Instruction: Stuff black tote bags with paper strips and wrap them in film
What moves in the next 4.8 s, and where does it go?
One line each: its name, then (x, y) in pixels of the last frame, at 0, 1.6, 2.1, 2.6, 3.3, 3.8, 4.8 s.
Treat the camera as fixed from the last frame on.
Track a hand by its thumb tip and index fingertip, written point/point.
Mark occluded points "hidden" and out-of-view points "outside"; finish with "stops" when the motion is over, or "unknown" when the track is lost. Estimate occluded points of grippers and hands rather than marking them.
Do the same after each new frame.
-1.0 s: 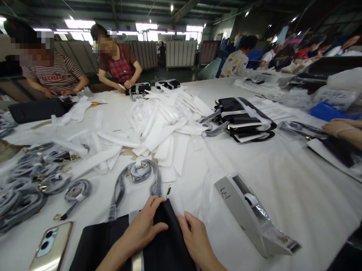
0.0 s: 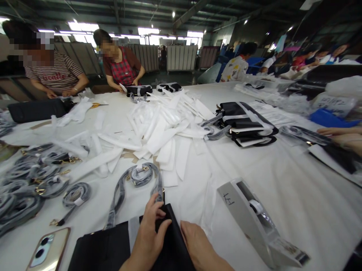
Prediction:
black tote bag: (131, 252) (156, 243) (158, 235) (158, 235) (159, 238) (156, 236) (158, 244)
white paper strip: hidden hidden hidden (198, 155) outside outside outside
left hand: (167, 220)/(168, 207) outside unknown
right hand: (177, 229)/(178, 239) (187, 236)/(184, 220) (190, 180)/(192, 171) (196, 167)/(198, 168) outside outside outside

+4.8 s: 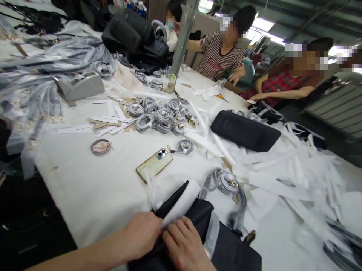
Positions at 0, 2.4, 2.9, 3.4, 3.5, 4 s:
black tote bag: (201, 245) outside stops
white paper strip: (178, 209) (163, 212) stops
left hand: (159, 226)/(157, 233) outside unknown
right hand: (164, 236)/(163, 237) outside/(198, 265) unknown

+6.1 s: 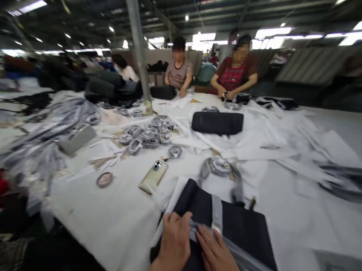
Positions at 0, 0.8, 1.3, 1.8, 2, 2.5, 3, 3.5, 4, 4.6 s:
translucent film strip: (226, 245) (240, 265) (234, 260) (233, 258) (232, 259) (237, 264) (239, 264) (239, 267) (243, 270) (225, 257)
left hand: (186, 229)/(193, 217) (178, 222)/(181, 214) (164, 198)/(157, 197) (147, 183)/(147, 187) (136, 174)/(135, 176) (178, 202)/(180, 203) (154, 207)/(154, 208) (161, 191)/(163, 192) (176, 211)/(178, 204) (195, 237)/(203, 228)

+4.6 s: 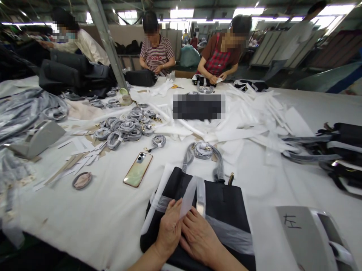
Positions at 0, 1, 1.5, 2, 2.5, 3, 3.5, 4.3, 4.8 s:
translucent film strip: (206, 224) (204, 227) (200, 218) (202, 224) (199, 223) (199, 223) (198, 220) (198, 219) (197, 224)
left hand: (180, 214)/(187, 204) (189, 225)/(195, 214) (187, 222)/(199, 213) (186, 224)/(200, 215) (196, 232)/(209, 223) (197, 233)/(210, 222) (202, 237)/(209, 221) (170, 177)/(168, 180) (211, 261)/(212, 225)

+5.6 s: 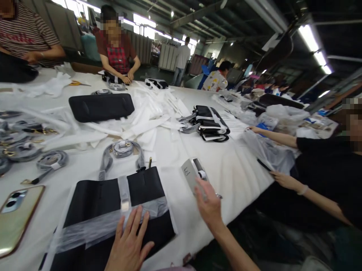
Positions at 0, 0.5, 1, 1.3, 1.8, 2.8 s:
piece of clear tape: hidden (210, 187) (223, 210) (219, 213) (153, 217) (151, 205)
left hand: (147, 235)/(148, 213) (146, 234)/(148, 214) (146, 235)/(149, 214) (146, 234)/(149, 213) (149, 231)/(152, 210) (156, 226)/(148, 200)
right hand: (195, 189)/(193, 180) (212, 185)/(211, 191) (225, 212)/(223, 218) (217, 214)/(221, 227) (155, 214)/(160, 225) (152, 201)/(165, 200)

